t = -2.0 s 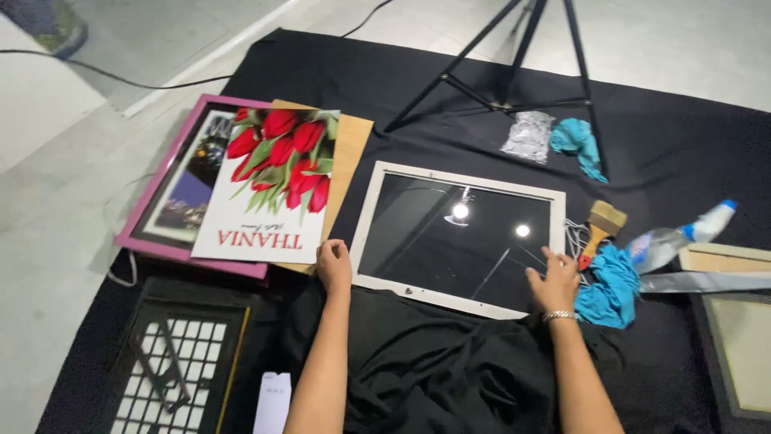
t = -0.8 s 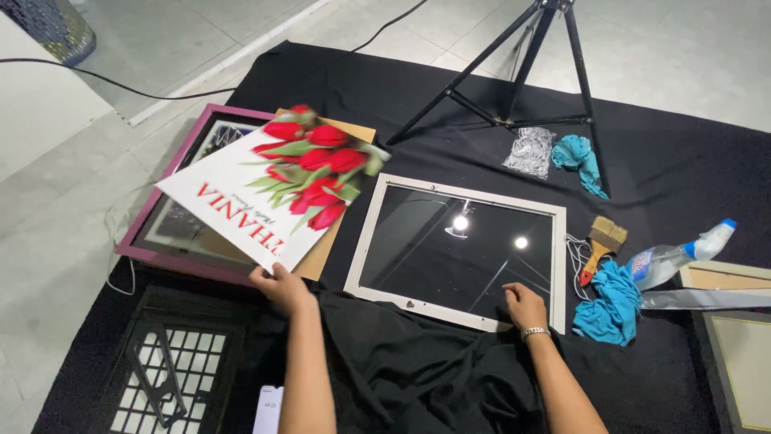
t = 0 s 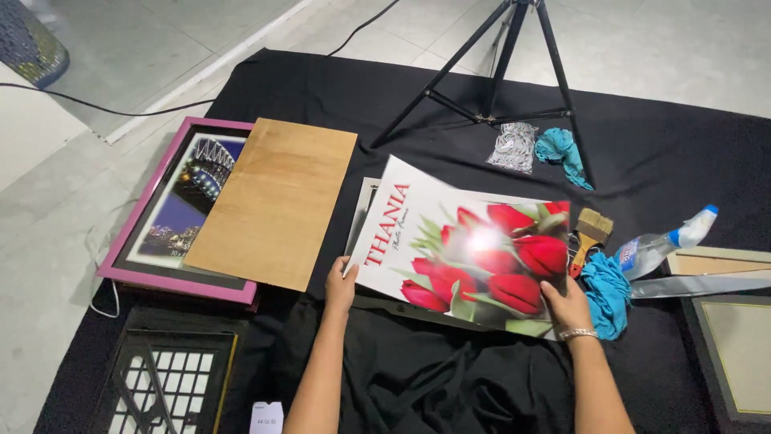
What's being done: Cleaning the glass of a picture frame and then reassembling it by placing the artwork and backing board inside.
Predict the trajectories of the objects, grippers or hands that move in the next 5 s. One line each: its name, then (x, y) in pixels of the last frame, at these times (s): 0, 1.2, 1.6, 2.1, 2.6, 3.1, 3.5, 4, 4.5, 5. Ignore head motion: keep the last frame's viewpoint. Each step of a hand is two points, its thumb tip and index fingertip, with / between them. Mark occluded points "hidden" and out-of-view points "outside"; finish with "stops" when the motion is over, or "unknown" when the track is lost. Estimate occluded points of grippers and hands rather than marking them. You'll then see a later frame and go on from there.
red tulip print sheet: (464, 251) (457, 263) (455, 255) (459, 254) (466, 238) (452, 252) stops
left hand: (356, 263)/(354, 260) (360, 269)/(356, 274) (346, 263)/(350, 261) (322, 247)/(340, 241) (345, 252)/(347, 255) (357, 279)/(351, 274) (349, 283)/(344, 273) (348, 288)/(349, 275) (359, 284)/(338, 272) (359, 284)/(338, 271)
right hand: (539, 279)/(549, 273) (541, 286)/(550, 277) (561, 265)/(547, 250) (565, 257)/(571, 242) (555, 263)/(568, 267) (539, 286)/(549, 265) (536, 292)/(544, 276) (542, 293)/(546, 277) (527, 303)/(535, 274) (527, 300)/(536, 277)

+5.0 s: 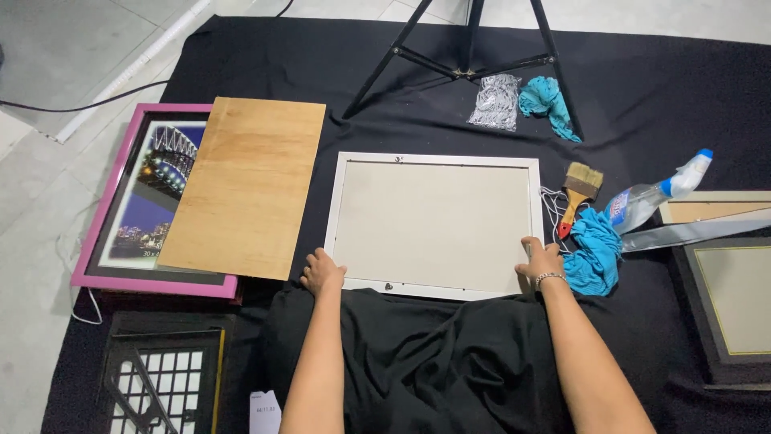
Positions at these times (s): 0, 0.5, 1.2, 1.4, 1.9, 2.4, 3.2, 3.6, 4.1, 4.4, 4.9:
wooden backing board: (247, 186) (247, 186) (247, 186) (249, 188) (255, 184) (424, 186) (435, 223) stops
left hand: (344, 267)/(321, 255) (347, 265)/(323, 255) (305, 250)/(311, 268) (275, 256)/(282, 282) (226, 269)/(231, 267) (297, 246)/(316, 235) (334, 243)/(331, 248) (334, 244)/(333, 252) (335, 243)/(333, 252) (335, 241)/(331, 248) (336, 242)/(331, 229)
right hand: (517, 266)/(526, 241) (515, 257)/(526, 233) (531, 238)/(555, 220) (526, 237)/(546, 223) (518, 236)/(532, 224) (608, 205)/(566, 204) (533, 236)/(538, 236) (531, 237)/(537, 237) (532, 242)/(538, 244) (533, 241)/(541, 237) (533, 236)/(541, 230)

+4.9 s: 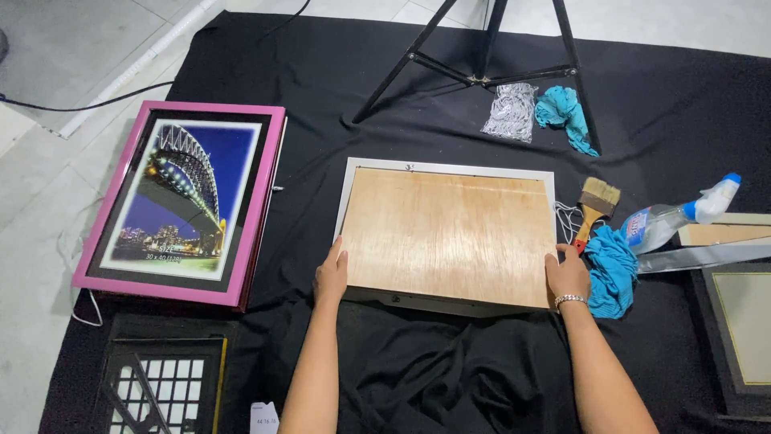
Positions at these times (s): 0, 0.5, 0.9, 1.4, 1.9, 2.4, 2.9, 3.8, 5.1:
left hand: (343, 253)/(338, 239) (350, 251)/(341, 234) (358, 254)/(342, 237) (355, 252)/(339, 244) (347, 241)/(335, 243) (346, 244)/(333, 244) (347, 246)/(335, 245) (346, 248)/(337, 245) (382, 275)/(337, 237)
right hand: (547, 254)/(556, 247) (535, 263)/(548, 248) (534, 264)/(546, 244) (530, 264)/(543, 244) (543, 256)/(550, 241) (529, 267)/(542, 242) (532, 271)/(543, 246) (522, 266)/(536, 243) (509, 277)/(546, 240)

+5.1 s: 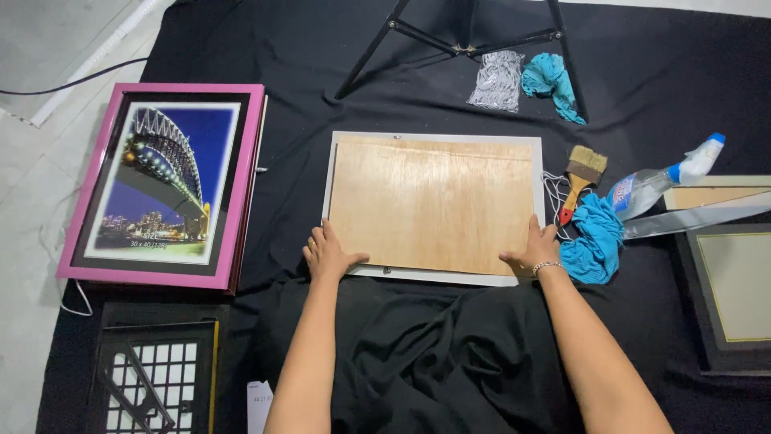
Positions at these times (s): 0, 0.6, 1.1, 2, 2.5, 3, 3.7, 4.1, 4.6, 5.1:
left hand: (370, 257)/(323, 220) (375, 263)/(327, 223) (375, 264)/(330, 220) (376, 257)/(336, 219) (376, 256)/(328, 219) (377, 256)/(329, 219) (381, 261)/(351, 220) (453, 291)/(462, 273) stops
right hand: (498, 254)/(534, 215) (497, 254)/(534, 216) (498, 255)/(535, 217) (496, 252)/(536, 215) (488, 260)/(537, 220) (487, 259)/(533, 221) (481, 267)/(528, 223) (462, 264)/(472, 227) (461, 260)/(463, 227) (471, 267)/(466, 232)

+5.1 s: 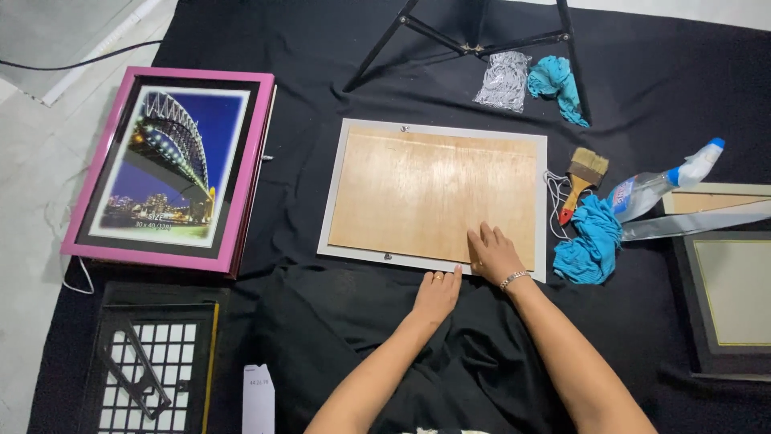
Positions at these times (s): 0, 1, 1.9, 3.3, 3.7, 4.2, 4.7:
wooden backing board: (436, 195) (438, 196) (440, 193) (441, 180) stops
left hand: (453, 284)/(460, 267) (456, 279)/(461, 268) (330, 227)/(332, 220) (334, 229)/(331, 228) (337, 234)/(332, 234) (336, 232)/(332, 231) (336, 241)/(331, 229)
right hand: (471, 265)/(467, 230) (479, 261)/(473, 241) (514, 238)/(535, 220) (519, 230)/(547, 219) stops

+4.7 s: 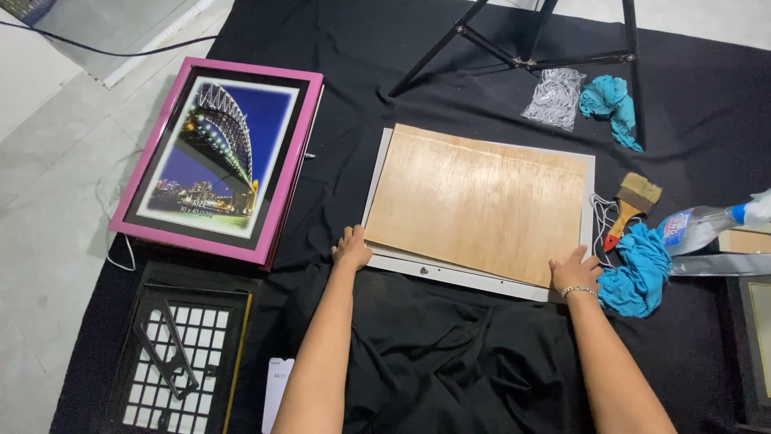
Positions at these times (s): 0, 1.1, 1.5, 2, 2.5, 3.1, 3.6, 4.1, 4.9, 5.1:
left hand: (365, 249)/(361, 236) (373, 247)/(373, 253) (372, 246)/(373, 252) (375, 243)/(363, 227) (369, 236)/(368, 223) (371, 236)/(368, 225) (369, 237)/(368, 224) (371, 240)/(366, 236) stops
right hand: (553, 255)/(585, 248) (551, 252)/(582, 245) (551, 251)/(582, 244) (576, 254)/(591, 243) (569, 260)/(577, 243) (560, 260)/(576, 243) (568, 256)/(578, 250) (567, 259)/(578, 256) (565, 259)/(581, 254) (581, 258)/(578, 252)

